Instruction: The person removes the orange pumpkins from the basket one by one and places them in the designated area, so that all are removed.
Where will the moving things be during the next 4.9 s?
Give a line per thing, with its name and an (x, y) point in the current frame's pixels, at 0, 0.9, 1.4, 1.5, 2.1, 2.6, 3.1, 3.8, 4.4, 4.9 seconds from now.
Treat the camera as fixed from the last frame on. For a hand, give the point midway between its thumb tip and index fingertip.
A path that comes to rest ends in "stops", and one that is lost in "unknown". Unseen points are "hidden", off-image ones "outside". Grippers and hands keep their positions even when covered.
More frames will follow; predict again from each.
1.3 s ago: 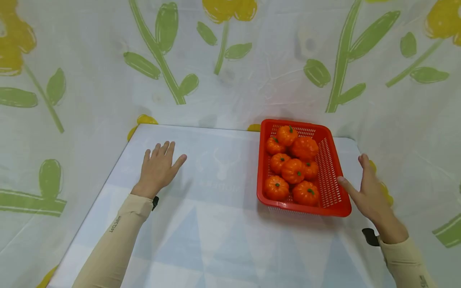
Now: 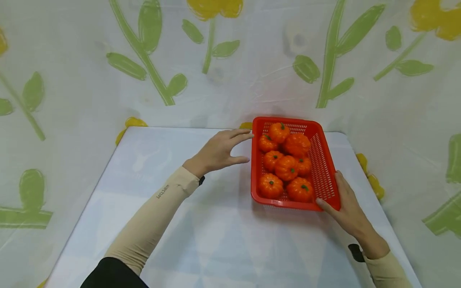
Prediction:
small orange pumpkin: (287, 167) (287, 167) (287, 167) (287, 167) (286, 169) (289, 167) (289, 152) (226, 130) (181, 137) (177, 145)
left hand: (249, 149) (291, 164) (297, 173) (298, 173) (292, 174) (295, 171) (294, 154) (229, 130) (181, 135) (175, 143)

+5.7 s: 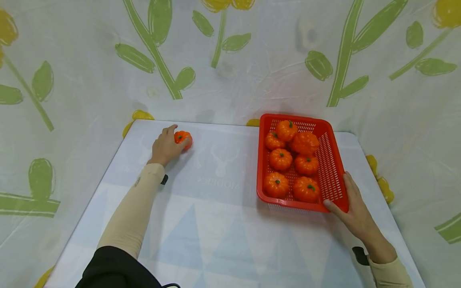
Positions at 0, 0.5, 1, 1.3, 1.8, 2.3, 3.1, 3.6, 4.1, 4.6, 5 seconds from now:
small orange pumpkin: (305, 143) (305, 143) (305, 143) (305, 143) (305, 143) (305, 145) (302, 148) (305, 150) (306, 142) (269, 122) (231, 120)
left hand: (181, 131) (228, 104) (293, 111) (318, 126) (317, 137) (311, 141) (304, 153) (307, 154) (306, 140) (269, 120) (231, 117)

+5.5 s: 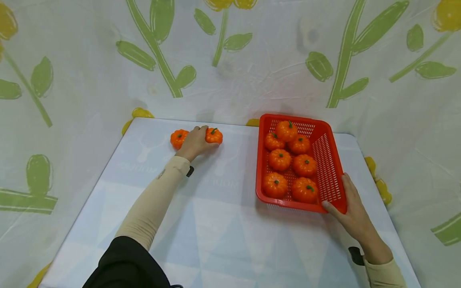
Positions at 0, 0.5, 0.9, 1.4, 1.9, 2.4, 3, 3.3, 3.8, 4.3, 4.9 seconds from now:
small orange pumpkin: (286, 131) (286, 131) (286, 131) (286, 131) (286, 131) (286, 131) (287, 130) (287, 130) (288, 131) (289, 127) (267, 115)
left hand: (211, 136) (209, 138) (209, 138) (222, 125) (267, 116) (286, 124) (290, 126) (290, 127) (289, 128) (291, 126) (266, 114)

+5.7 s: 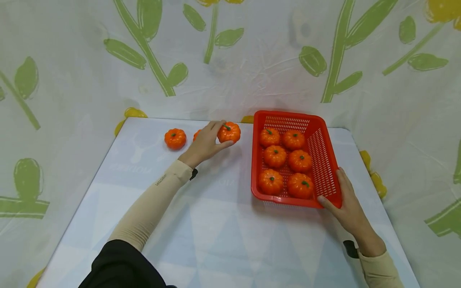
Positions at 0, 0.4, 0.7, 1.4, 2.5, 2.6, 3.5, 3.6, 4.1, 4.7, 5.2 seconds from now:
small orange pumpkin: (229, 134) (206, 148) (183, 155) (137, 157) stops
left hand: (228, 132) (203, 148) (180, 155) (134, 156) (132, 152) (133, 149) (234, 149) (244, 151) (275, 167) (280, 183) (277, 186)

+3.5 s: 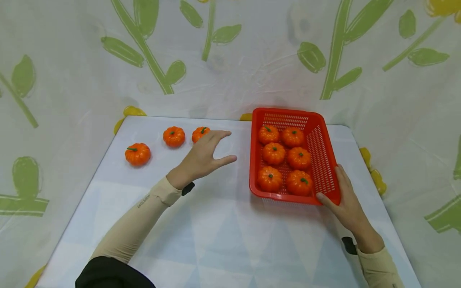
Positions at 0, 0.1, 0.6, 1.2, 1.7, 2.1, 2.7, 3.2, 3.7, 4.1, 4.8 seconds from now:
small orange pumpkin: (269, 178) (269, 178) (269, 178) (269, 178) (271, 180) (277, 178) (283, 171) (274, 160) (247, 155) (214, 143) (162, 149)
left hand: (232, 147) (242, 149) (274, 164) (278, 181) (275, 184) (281, 179) (287, 171) (277, 160) (250, 154) (216, 143) (164, 146)

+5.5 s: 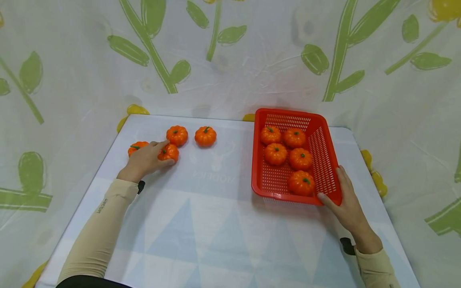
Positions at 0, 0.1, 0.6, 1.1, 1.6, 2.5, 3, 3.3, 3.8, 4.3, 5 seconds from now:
left hand: (168, 151) (169, 152) (169, 151) (169, 149) (194, 137) (265, 150) (290, 166) (299, 173) (308, 178) (307, 185) (308, 187)

